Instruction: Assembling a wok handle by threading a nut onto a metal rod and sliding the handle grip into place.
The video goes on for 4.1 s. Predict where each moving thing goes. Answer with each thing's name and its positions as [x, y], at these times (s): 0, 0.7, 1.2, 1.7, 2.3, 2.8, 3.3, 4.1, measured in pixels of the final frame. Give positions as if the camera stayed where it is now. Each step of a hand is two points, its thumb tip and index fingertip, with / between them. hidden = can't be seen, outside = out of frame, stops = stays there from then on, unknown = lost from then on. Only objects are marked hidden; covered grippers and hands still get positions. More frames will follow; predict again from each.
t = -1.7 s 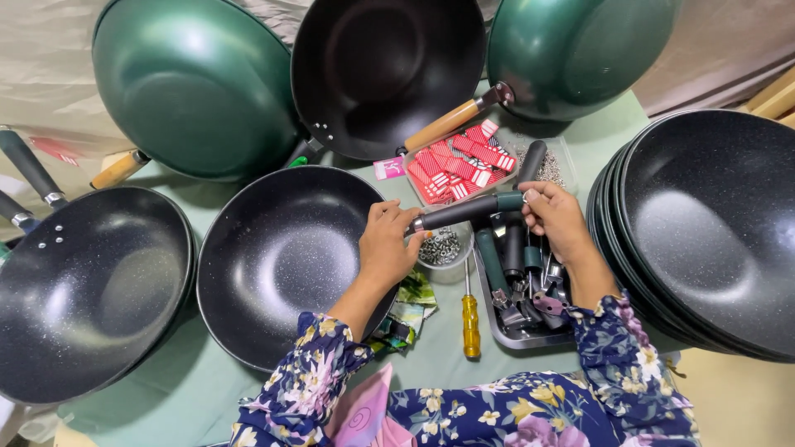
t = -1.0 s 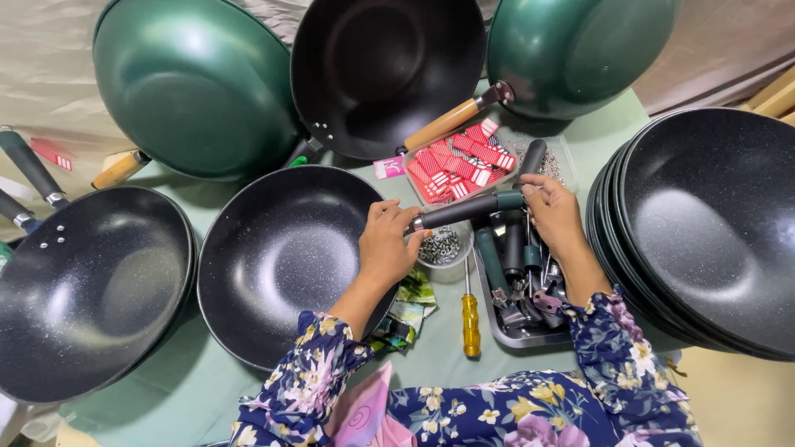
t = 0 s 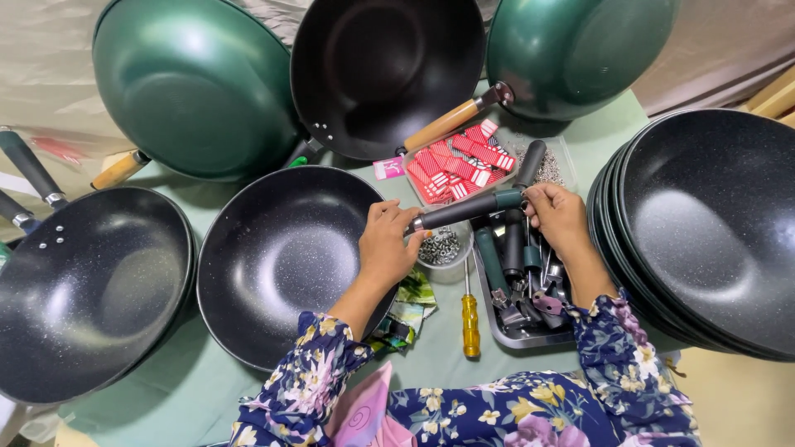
right hand: [533, 188]/[524, 191] [527, 199]/[527, 180] [535, 184]/[526, 189] [527, 199]/[527, 182] [528, 197]/[527, 184] [529, 187]/[525, 180] [512, 204]/[521, 174] [533, 189]/[521, 181]

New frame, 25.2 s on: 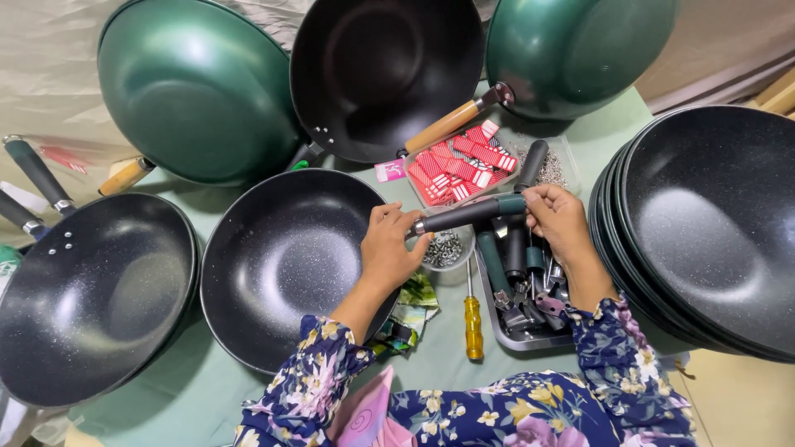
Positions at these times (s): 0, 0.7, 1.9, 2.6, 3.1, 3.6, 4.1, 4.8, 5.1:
right hand: [529, 193]/[524, 193] [526, 194]/[527, 183] [530, 193]/[523, 182] [529, 186]/[521, 185] [528, 198]/[523, 180] [524, 188]/[523, 186] [531, 203]/[530, 182] stops

